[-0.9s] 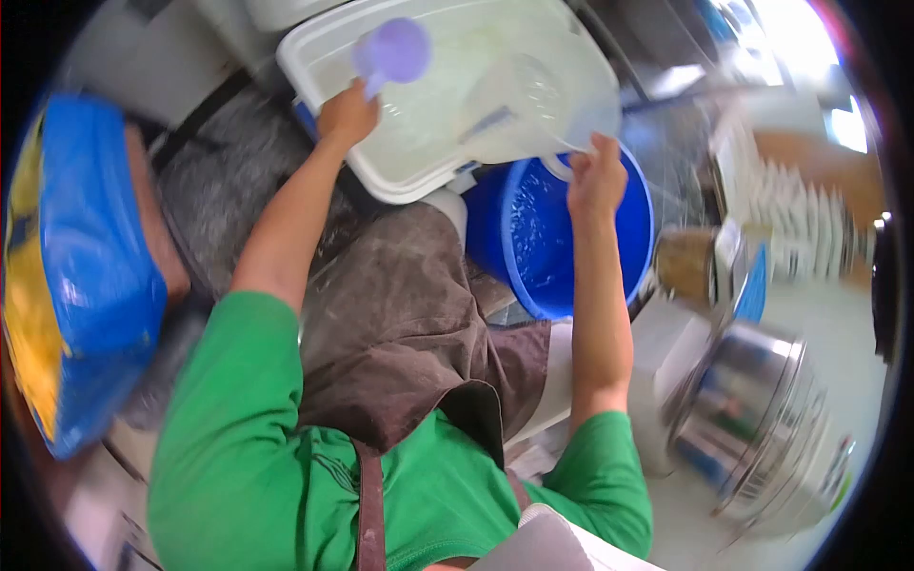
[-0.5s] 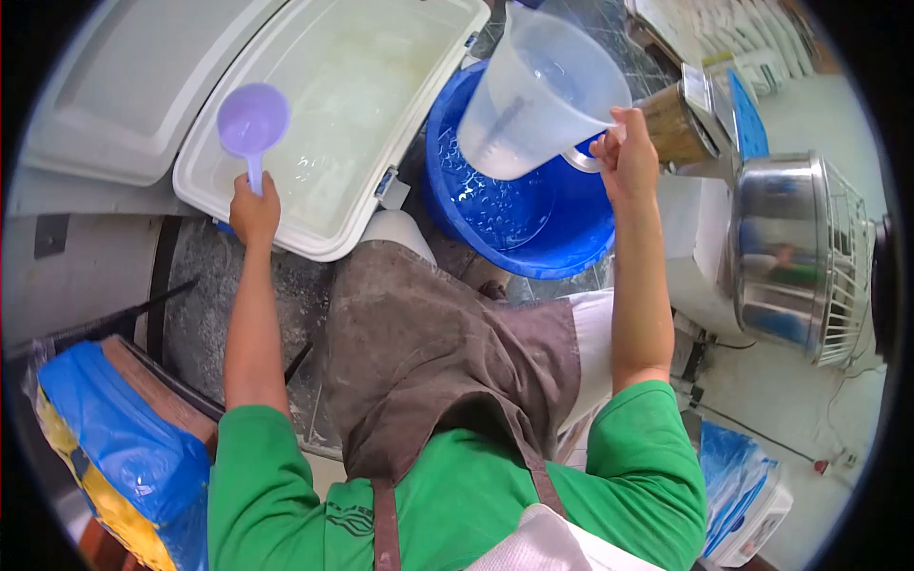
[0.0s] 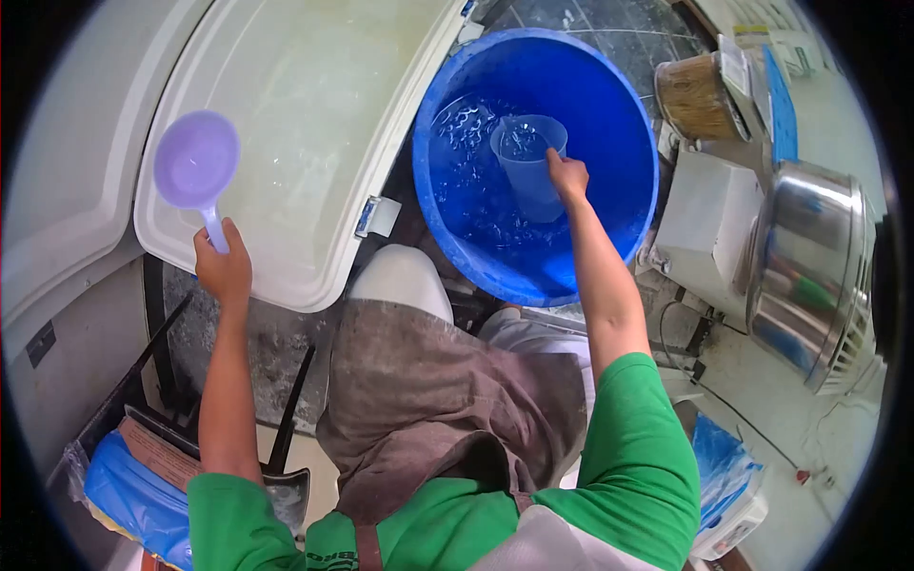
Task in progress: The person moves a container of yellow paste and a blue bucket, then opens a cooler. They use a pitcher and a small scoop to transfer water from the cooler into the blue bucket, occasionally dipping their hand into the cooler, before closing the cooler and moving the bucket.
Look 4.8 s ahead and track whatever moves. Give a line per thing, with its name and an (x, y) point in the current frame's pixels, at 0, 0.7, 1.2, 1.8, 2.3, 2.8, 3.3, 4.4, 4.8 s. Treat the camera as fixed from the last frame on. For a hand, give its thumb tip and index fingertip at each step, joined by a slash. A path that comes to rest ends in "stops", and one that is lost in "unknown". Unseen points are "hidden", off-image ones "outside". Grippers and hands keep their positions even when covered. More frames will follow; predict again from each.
purple plastic scoop: (197, 164) (227, 158) (217, 156) (103, 169) outside outside (446, 32) outside outside
clear plastic pitcher: (531, 164) (484, 136) (508, 160) (438, 95) (438, 95) (438, 95) (438, 95) (597, 192) (634, 231)
blue cooler lid with white underside: (83, 157) (83, 157) (83, 157) (83, 157) hidden (117, 50) (263, 99) (310, 51) (310, 51)
blue plastic bucket: (536, 168) (536, 168) (536, 168) (536, 168) (536, 168) (536, 168) (536, 168) (527, 181) (557, 196)
left hand: (228, 215)/(217, 224) (237, 218)/(226, 222) (236, 217)/(225, 219) (58, 305)/(52, 277) unknown
right hand: (549, 145)/(553, 161) (491, 125)/(504, 142) (521, 190)/(519, 204) (157, 85)/(163, 125) outside unknown

